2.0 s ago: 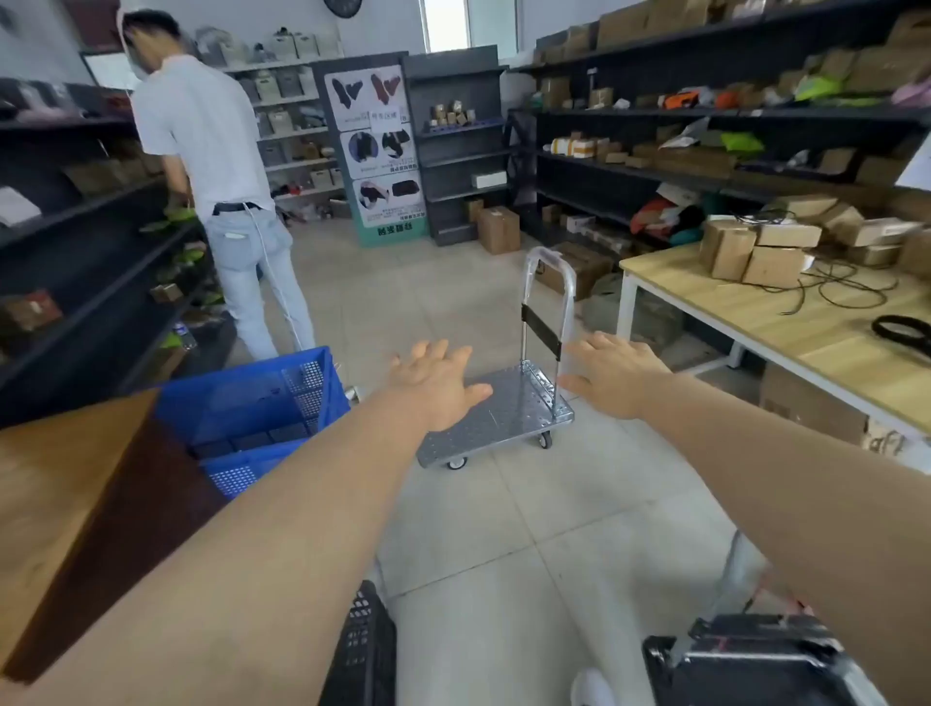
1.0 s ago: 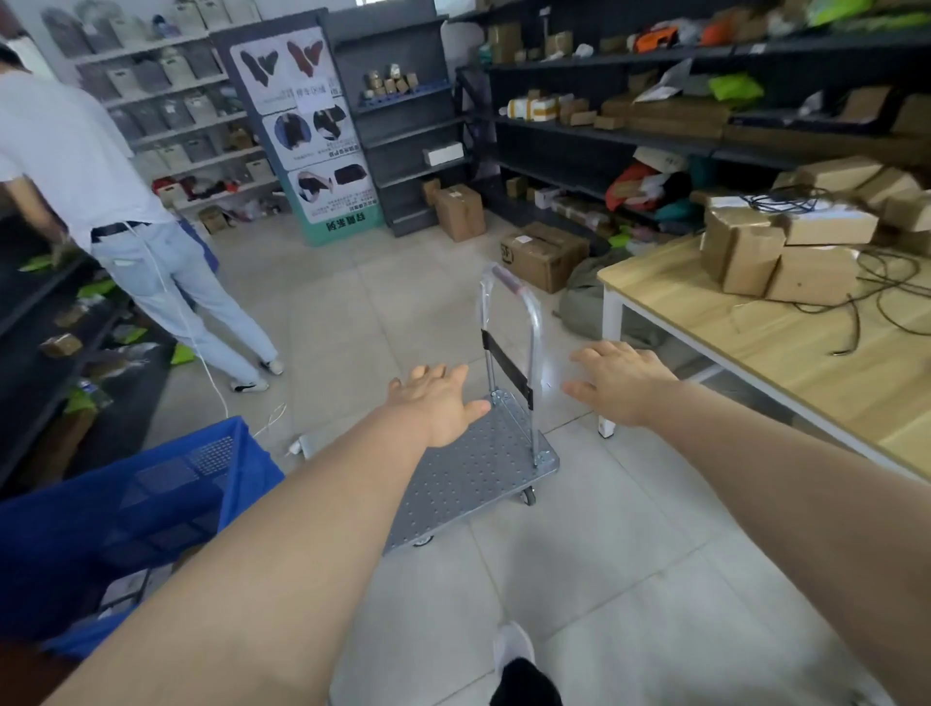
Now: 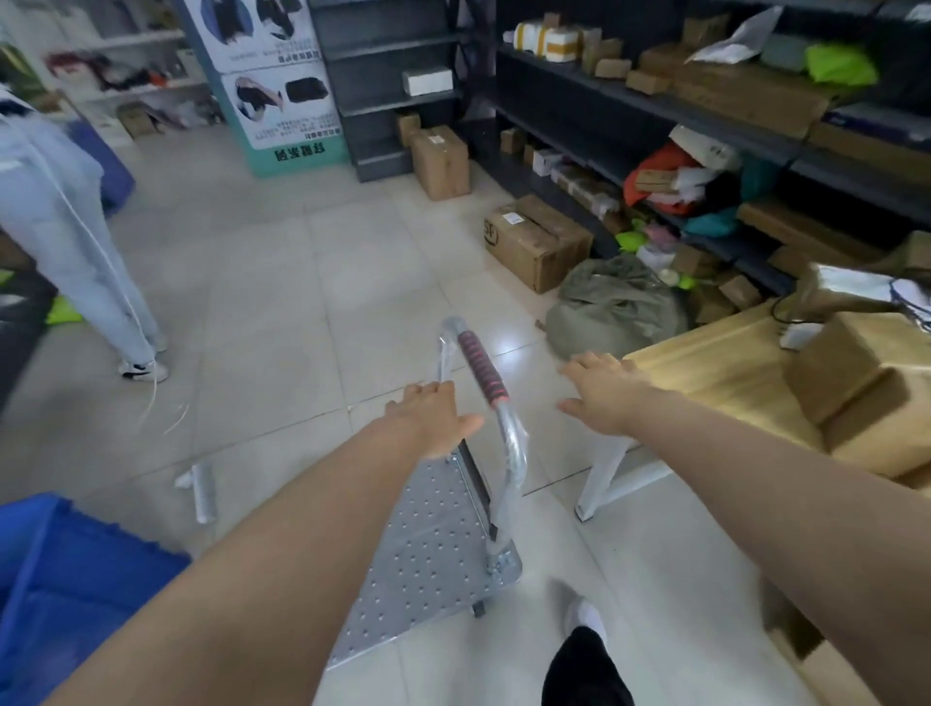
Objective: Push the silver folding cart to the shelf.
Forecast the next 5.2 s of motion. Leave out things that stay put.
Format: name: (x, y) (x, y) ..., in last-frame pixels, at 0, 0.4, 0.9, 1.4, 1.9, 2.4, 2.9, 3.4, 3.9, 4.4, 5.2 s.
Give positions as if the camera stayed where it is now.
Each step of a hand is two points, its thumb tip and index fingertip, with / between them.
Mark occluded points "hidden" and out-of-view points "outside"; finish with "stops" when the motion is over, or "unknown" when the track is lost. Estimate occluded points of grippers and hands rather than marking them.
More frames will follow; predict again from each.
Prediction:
silver folding cart: (436, 524) (460, 523) (376, 538) (409, 569) (402, 627) (395, 668) (381, 634) (362, 574) (362, 517) (344, 463) (330, 374)
left hand: (475, 415)/(447, 386) (535, 381)/(485, 349) (502, 431)/(470, 379) (528, 604)/(499, 514) outside outside outside (262, 659)/(267, 626) (232, 525)/(244, 501) (215, 416)/(227, 396) (229, 279)/(236, 273)
right hand: (556, 398)/(560, 363) (586, 351)/(578, 329) (572, 376)/(560, 358) (552, 508)/(530, 474) (511, 636)/(498, 617) outside outside (352, 582)/(317, 567) (319, 480)/(294, 463) (287, 386)/(269, 370) (282, 264)/(268, 254)

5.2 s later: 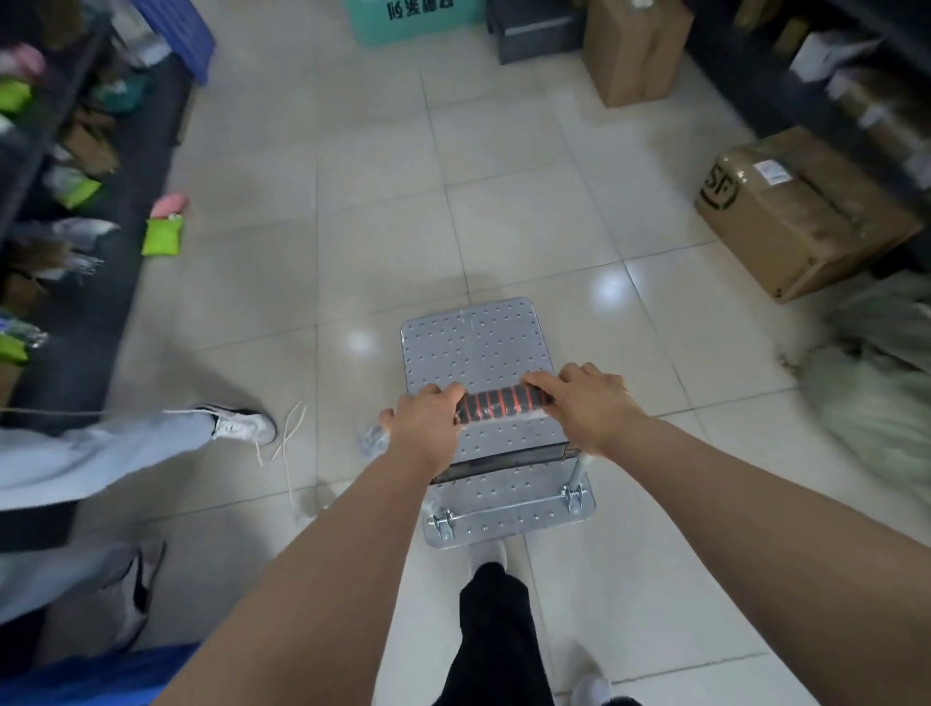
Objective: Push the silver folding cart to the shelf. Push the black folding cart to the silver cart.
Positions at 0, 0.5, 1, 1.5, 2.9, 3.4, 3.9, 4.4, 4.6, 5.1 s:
silver folding cart: (492, 410) (469, 308) (463, 228) (452, 157) (457, 17) outside outside outside stops
left hand: (451, 419)/(459, 400) (423, 266)/(432, 250) (421, 158)/(427, 151) (421, 71)/(426, 66) outside outside outside outside outside outside
right hand: (552, 400)/(523, 371) (505, 244)/(485, 227) (485, 136)/(469, 123) (478, 55)/(463, 48) outside outside outside outside outside outside

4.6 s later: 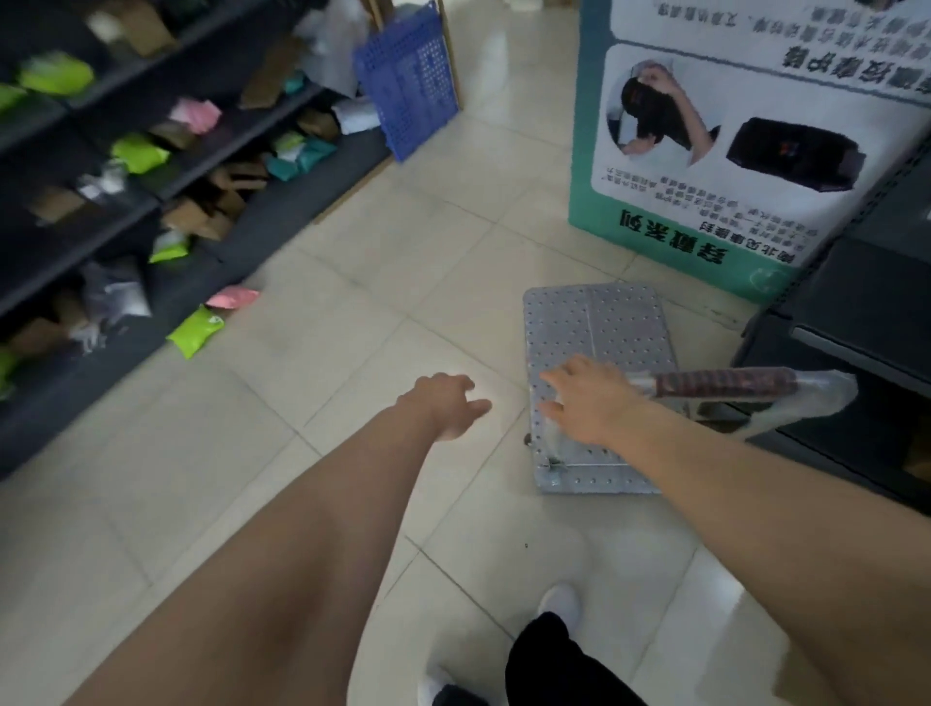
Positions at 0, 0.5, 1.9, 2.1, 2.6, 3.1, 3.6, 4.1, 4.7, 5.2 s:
left hand: (488, 399)/(468, 381) (169, 664)/(166, 638) unknown
right hand: (538, 398)/(546, 373) (243, 620)/(256, 571) unknown

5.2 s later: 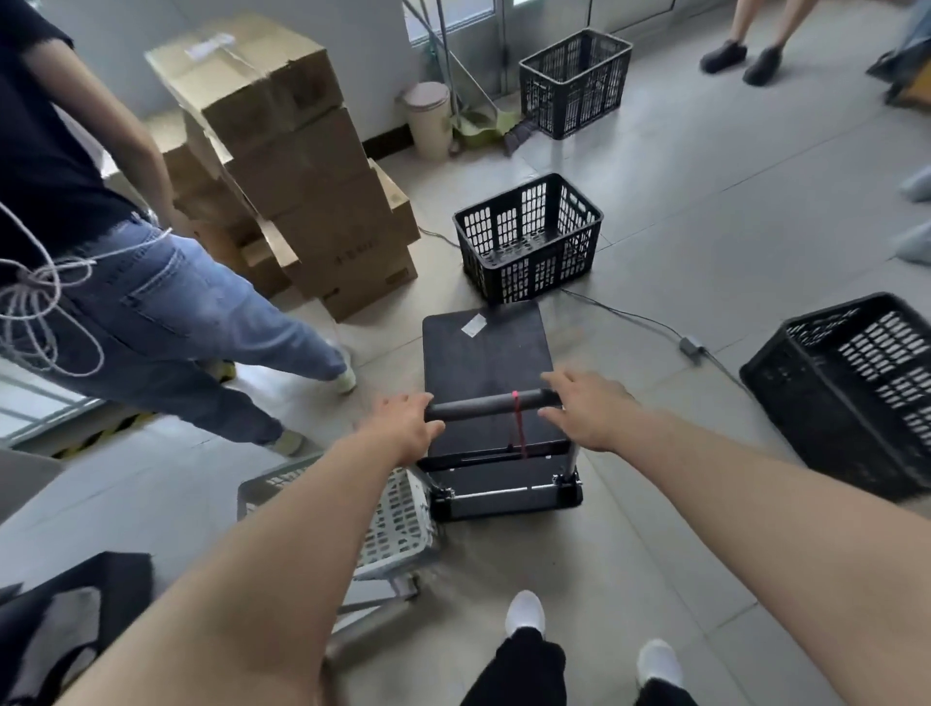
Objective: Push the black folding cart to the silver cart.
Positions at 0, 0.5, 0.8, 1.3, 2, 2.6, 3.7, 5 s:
black folding cart: (495, 415) (499, 425) (529, 448) (625, 500) (692, 544) (719, 595) outside outside
left hand: (441, 419)/(430, 399) (462, 439)/(460, 437) (526, 489)/(520, 491) (673, 601)/(652, 591) (766, 671)/(731, 647) (755, 653)/(727, 620) outside outside
right hand: (539, 406)/(543, 373) (548, 427)/(561, 417) (626, 482)/(636, 469) (800, 650)/(808, 636) outside outside outside unknown

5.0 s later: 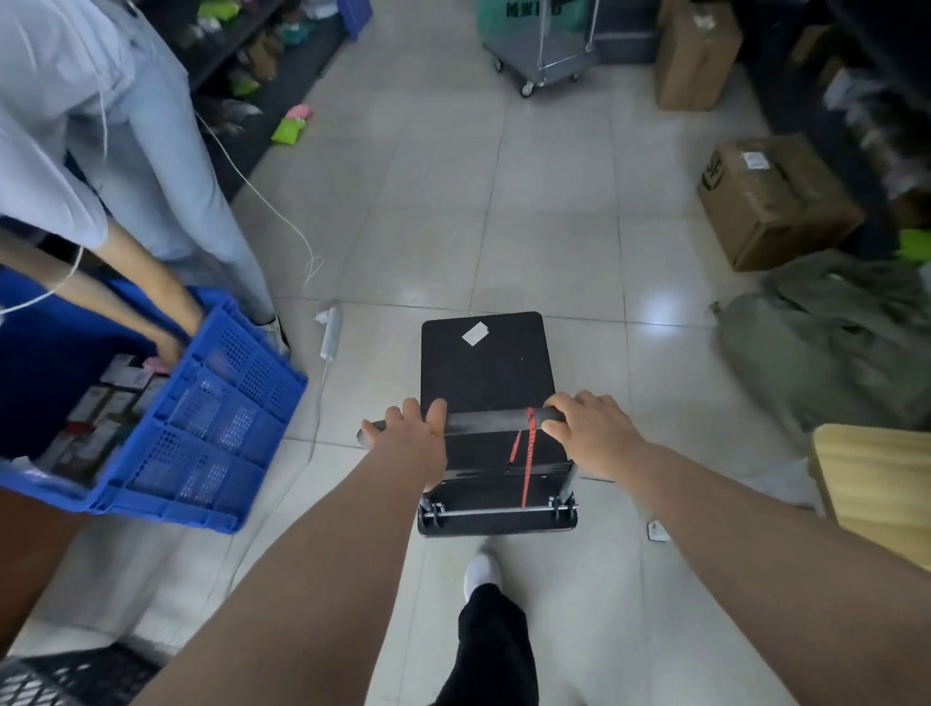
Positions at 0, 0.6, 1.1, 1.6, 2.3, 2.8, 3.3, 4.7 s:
black folding cart: (493, 422) (509, 253) (527, 156) (502, 88) (520, 17) outside outside outside
left hand: (431, 453)/(434, 406) (477, 260)/(467, 249) (504, 158)/(493, 164) (486, 87)/(477, 96) (497, 16)/(489, 24) outside outside outside
right hand: (547, 415)/(548, 406) (551, 243)/(553, 243) (564, 150)/(565, 153) (536, 82)/(539, 87) (538, 13)/(540, 20) outside outside outside

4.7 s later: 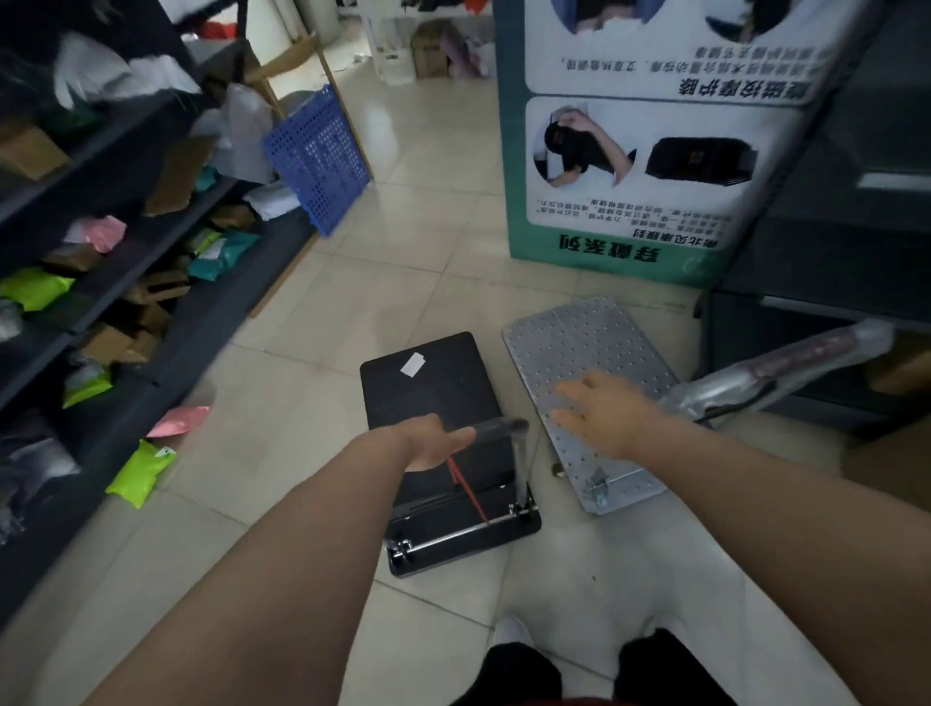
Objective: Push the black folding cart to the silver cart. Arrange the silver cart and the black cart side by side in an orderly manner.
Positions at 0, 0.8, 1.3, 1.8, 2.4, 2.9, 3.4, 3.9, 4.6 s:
silver folding cart: (604, 371) (728, 358) (754, 351) (729, 377) (701, 383) (716, 334) (702, 285) (680, 239) (676, 226)
black folding cart: (448, 459) (449, 411) stops
left hand: (474, 430)/(437, 433) (714, 378)/(674, 367) (721, 400)/(721, 389) (638, 433)/(658, 406) (669, 408)/(663, 385) (659, 335)/(648, 325) (652, 290)/(646, 281) (647, 243)/(642, 237) (650, 227)/(649, 222)
right hand: (554, 408)/(558, 384) (771, 371)/(750, 359) (807, 359)/(802, 349) (768, 406)/(775, 396) (752, 417)/(753, 409) (740, 335)/(739, 338) (729, 287)/(730, 288) (717, 243)/(718, 246) (724, 228)/(725, 225)

